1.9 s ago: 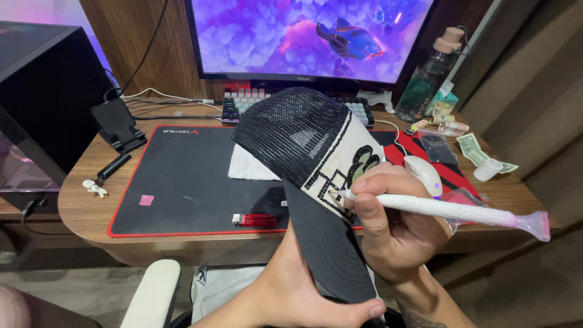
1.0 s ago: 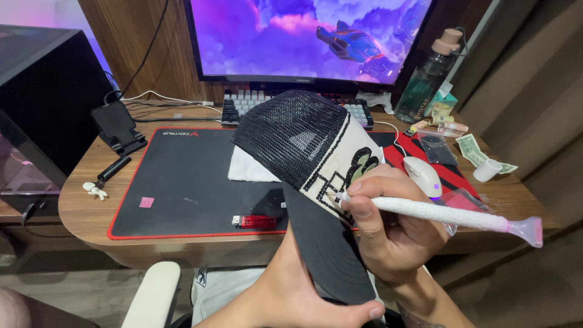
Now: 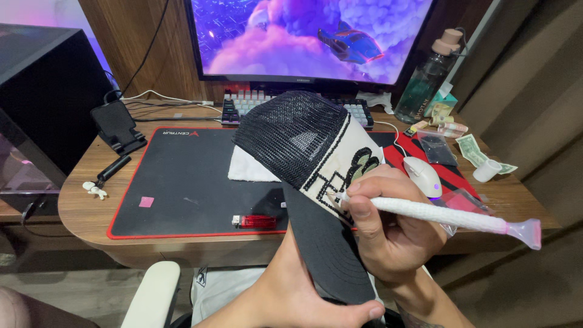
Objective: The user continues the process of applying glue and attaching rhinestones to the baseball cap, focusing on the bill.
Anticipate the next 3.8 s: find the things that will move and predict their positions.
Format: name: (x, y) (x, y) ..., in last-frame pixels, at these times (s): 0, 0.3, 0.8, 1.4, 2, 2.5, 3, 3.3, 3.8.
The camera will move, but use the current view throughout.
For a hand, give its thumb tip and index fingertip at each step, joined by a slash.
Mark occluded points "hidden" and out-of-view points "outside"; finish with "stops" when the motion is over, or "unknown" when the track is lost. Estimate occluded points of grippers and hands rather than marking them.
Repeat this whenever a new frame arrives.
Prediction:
black and white baseball cap: (310, 179) (310, 180) (314, 177) (305, 173) (255, 137) (214, 119) (223, 120) (225, 122) (244, 130)
white rhinestone picker pen with pink end: (442, 215) (449, 216) (464, 248) (479, 178) (372, 144) (336, 167) (337, 168) (337, 168) (373, 151)
left hand: (377, 306)/(341, 183) (378, 309)/(346, 183) (359, 312)/(356, 206) (353, 297)/(339, 215) (309, 234)/(292, 192) (276, 203)/(252, 156) (283, 207)/(258, 158) (287, 206)/(259, 154) (305, 225)/(273, 169)
right hand: (360, 197)/(361, 192) (367, 199)/(368, 197) (379, 224)/(374, 219) (424, 162)/(418, 169) (343, 151)/(343, 152) (316, 180)/(317, 182) (320, 183)/(323, 186) (320, 185)/(322, 187) (349, 159)/(348, 162)

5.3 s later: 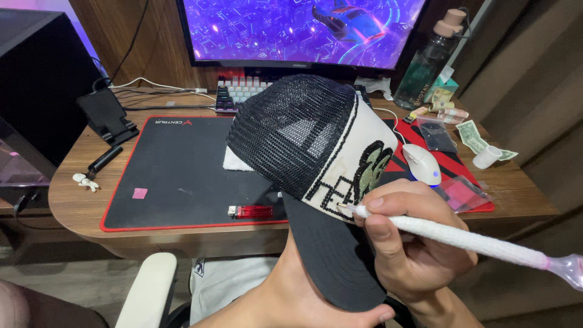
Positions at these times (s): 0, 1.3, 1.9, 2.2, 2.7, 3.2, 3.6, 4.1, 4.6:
black and white baseball cap: (314, 175) (313, 176) (313, 175) (313, 176) (313, 175) (283, 146) (264, 134) (254, 128) (246, 124)
white rhinestone picker pen with pink end: (465, 240) (455, 237) (453, 236) (453, 236) (466, 235) (462, 150) (417, 132) (391, 138) (389, 136)
left hand: (388, 311)/(337, 193) (386, 310)/(339, 193) (385, 308)/(348, 194) (385, 309)/(344, 193) (381, 309)/(342, 194) (347, 235)/(326, 185) (327, 216)/(287, 162) (315, 206)/(273, 156) (316, 201)/(275, 147)
right hand: (376, 214)/(377, 207) (371, 209)/(372, 206) (369, 208)/(370, 204) (369, 207)/(371, 204) (382, 210)/(382, 206) (414, 137)/(412, 140) (385, 124)/(381, 130) (362, 135)/(361, 138) (358, 137)/(357, 139)

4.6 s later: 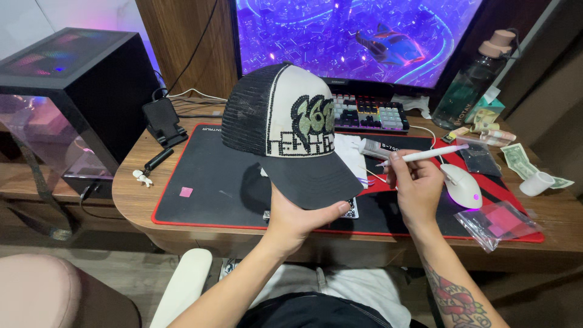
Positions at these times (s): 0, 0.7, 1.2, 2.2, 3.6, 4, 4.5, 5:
black and white baseball cap: (287, 134) (306, 133) (310, 132) (302, 127) (314, 133) (319, 143) (311, 168) (307, 192)
white rhinestone picker pen with pink end: (426, 154) (436, 152) (440, 151) (394, 166) (395, 166) (395, 166) (404, 164) (414, 158)
left hand: (349, 212)/(311, 157) (340, 215)/(311, 161) (335, 213)/(309, 158) (330, 203)/(304, 154) (334, 208)/(309, 158) (326, 208)/(308, 160) (239, 148)/(287, 137) (236, 166)/(285, 152)
right hand: (393, 153)/(392, 155) (404, 149)/(402, 152) (407, 149)/(405, 152) (365, 171)/(365, 174) (366, 171)/(367, 173) (368, 171)/(367, 173) (373, 172)/(372, 176) (365, 177)/(369, 172)

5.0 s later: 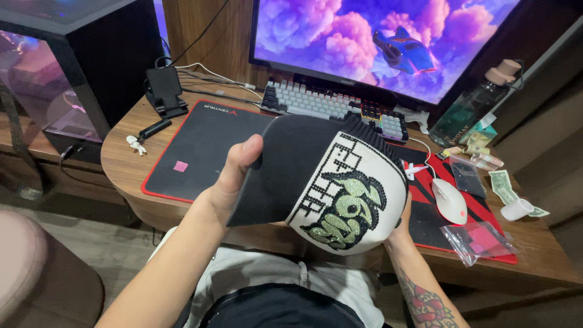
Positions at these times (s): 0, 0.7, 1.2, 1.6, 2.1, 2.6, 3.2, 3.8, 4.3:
black and white baseball cap: (323, 182) (282, 92) (282, 89) (282, 92) (286, 94) (288, 96) (295, 101) (324, 129) (353, 144)
white rhinestone picker pen with pink end: (416, 169) (373, 179) (369, 178) (368, 178) (366, 178) (377, 175) (378, 174) (478, 156) (481, 207)
left hand: (256, 145)/(307, 140) (311, 166)/(291, 110) (326, 181)/(310, 130) (329, 182)/(310, 132) (331, 183)/(314, 134) (333, 186)/(317, 135) (348, 198)/(321, 141) (373, 220)/(332, 149) (406, 261)/(368, 163)
right hand: (366, 180)/(370, 176) (348, 186)/(349, 185) (349, 183)/(349, 186) (348, 185)/(348, 188) (347, 187)/(348, 188) (354, 182)/(354, 185) (353, 186)/(354, 184) (440, 150)/(432, 157) (411, 181)/(409, 178)

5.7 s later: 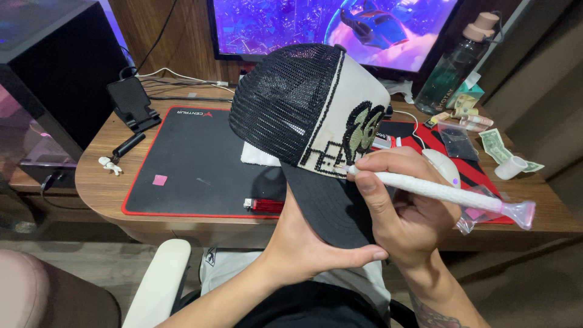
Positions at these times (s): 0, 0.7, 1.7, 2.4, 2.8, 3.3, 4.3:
black and white baseball cap: (312, 137) (315, 137) (306, 132) (243, 89) (247, 90) (248, 93) (253, 93)
white rhinestone picker pen with pink end: (439, 191) (458, 176) (414, 160) (354, 154) (345, 178) (350, 187) (334, 186)
left hand: (378, 253)/(331, 155) (368, 242)/(324, 150) (360, 225)/(326, 154) (294, 162)/(250, 113) (294, 163)/(253, 113) (293, 163)/(254, 114) (294, 163)/(258, 116)
right hand: (365, 170)/(367, 168) (386, 157)/(385, 155) (360, 152)/(358, 149) (338, 172)/(337, 166) (345, 177)/(336, 173) (363, 194)/(359, 185) (325, 194)/(322, 181)

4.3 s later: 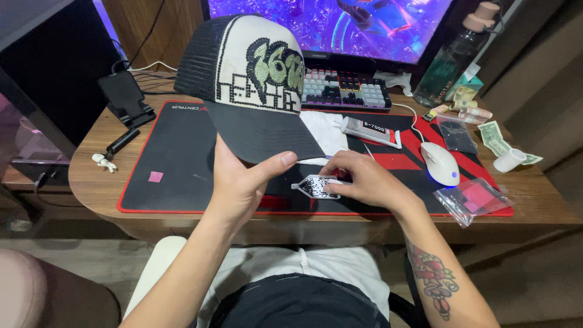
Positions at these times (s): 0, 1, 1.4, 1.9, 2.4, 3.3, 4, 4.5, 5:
black and white baseball cap: (251, 87) (254, 90) (256, 91) (251, 91) (213, 90) (186, 117) stops
white rhinestone picker pen with pink end: (335, 182) (334, 185) (351, 189) stops
B-7000 glue tube: (372, 132) (372, 132) (360, 126) (359, 116) (388, 103) (274, 144) (262, 142) (280, 141) (327, 123)
white cloth: (325, 133) (325, 133) (325, 133) (325, 133) (325, 133) (325, 133) (284, 131) stops
left hand: (294, 159)/(257, 111) (297, 161)/(261, 114) (296, 161)/(261, 116) (276, 144)/(247, 112) (203, 121)/(188, 105) (236, 164)/(238, 145) (243, 150)/(256, 133) (242, 148)/(255, 134) (184, 179)/(168, 168)
right hand: (324, 189)/(322, 177) (324, 189)/(321, 175) (358, 131)/(357, 115) (355, 126)/(356, 106) (397, 85)/(408, 62) (271, 158)/(270, 135) (267, 156)/(264, 136) (286, 154)/(279, 135) (327, 123)/(317, 96)

